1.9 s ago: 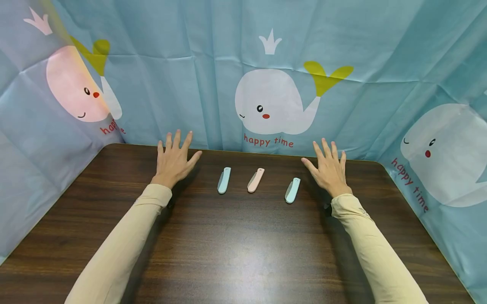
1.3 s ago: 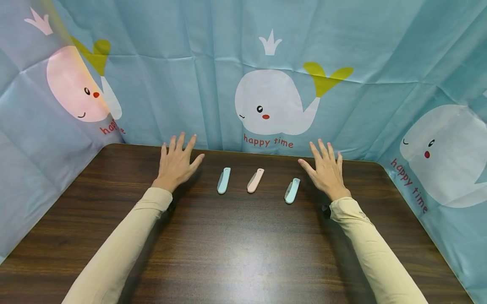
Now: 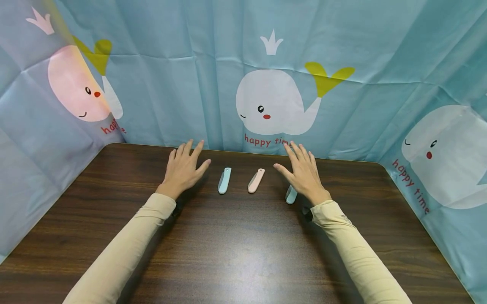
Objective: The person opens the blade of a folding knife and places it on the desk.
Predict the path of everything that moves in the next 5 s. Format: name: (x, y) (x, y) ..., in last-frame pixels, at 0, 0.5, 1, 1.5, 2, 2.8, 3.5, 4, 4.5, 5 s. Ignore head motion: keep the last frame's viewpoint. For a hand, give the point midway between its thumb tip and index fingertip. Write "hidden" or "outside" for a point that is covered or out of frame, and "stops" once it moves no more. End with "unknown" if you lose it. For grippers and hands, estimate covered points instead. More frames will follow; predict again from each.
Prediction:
left hand: (200, 151) (201, 153) (204, 157) (207, 163) (210, 167) (212, 173) (216, 184) (216, 188) (216, 190) (213, 196)
right hand: (276, 155) (264, 156) (256, 157) (246, 163) (238, 168) (229, 179) (229, 177) stops

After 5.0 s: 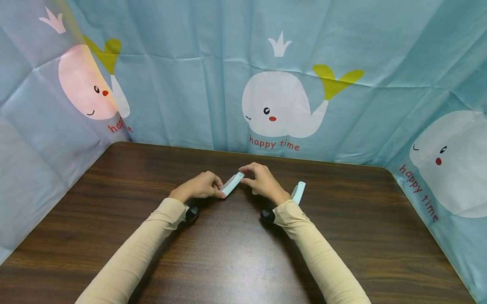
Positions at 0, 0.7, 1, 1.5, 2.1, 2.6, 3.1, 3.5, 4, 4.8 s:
light blue folding knife: (232, 184) (237, 181) (241, 181) (246, 182) (249, 187) (250, 187) (249, 189) (249, 191) stops
left hand: (217, 196) (219, 190) (223, 188) (228, 187) (231, 189) (234, 187) (237, 189) (239, 191) stops
right hand: (234, 175) (242, 176) (247, 177) (254, 180) (259, 189) (258, 193) (255, 193) stops

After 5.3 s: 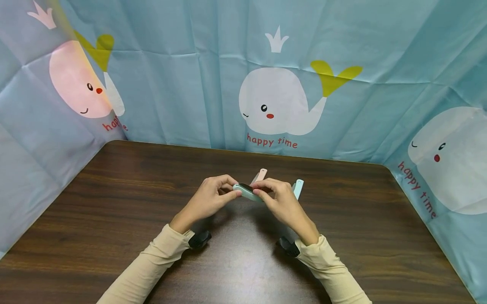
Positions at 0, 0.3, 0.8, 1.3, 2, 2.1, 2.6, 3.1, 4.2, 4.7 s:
left hand: (236, 193) (237, 195) (238, 196) (235, 195) (238, 195) (238, 196) (237, 199) (232, 194) (235, 201) (236, 205)
right hand: (247, 191) (245, 193) (247, 192) (251, 187) (248, 191) (247, 192) (247, 191) (255, 185) (250, 189) (249, 191)

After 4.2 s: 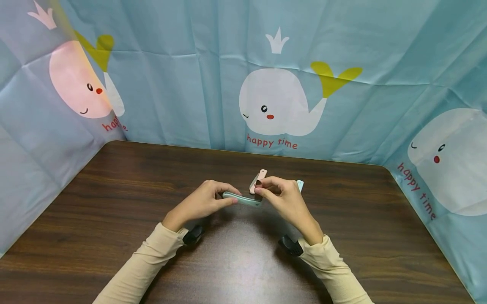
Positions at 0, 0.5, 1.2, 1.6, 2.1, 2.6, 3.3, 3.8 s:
light blue folding knife: (248, 200) (248, 201) (247, 194) (246, 189) (246, 191) (246, 190) (245, 180) (245, 181)
left hand: (235, 201) (236, 205) (233, 195) (229, 189) (229, 191) (230, 190) (226, 180) (224, 183)
right hand: (250, 190) (249, 192) (260, 185) (266, 182) (263, 186) (265, 187) (267, 186) (267, 181)

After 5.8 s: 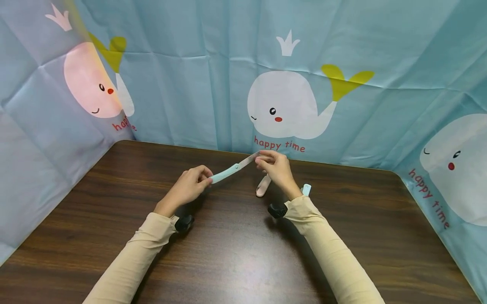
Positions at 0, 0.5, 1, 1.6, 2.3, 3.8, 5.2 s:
left hand: (207, 180) (202, 179) (200, 180) (201, 180) (214, 177) (252, 191) (252, 195)
right hand: (252, 155) (247, 157) (242, 161) (241, 163) (250, 167) (269, 174) (267, 174)

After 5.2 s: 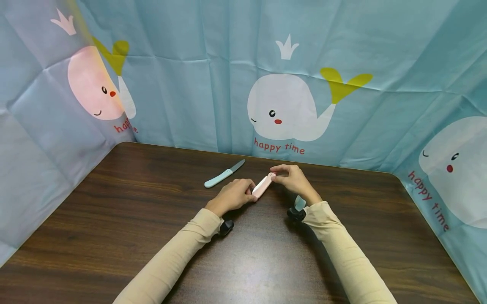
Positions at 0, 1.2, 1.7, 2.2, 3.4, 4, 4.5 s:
pink folding knife: (263, 186) (263, 191) (265, 196) (262, 200) (262, 195) (263, 202) (265, 207)
right hand: (267, 175) (272, 183) (274, 190) (271, 197) (267, 203) (264, 204) (260, 203)

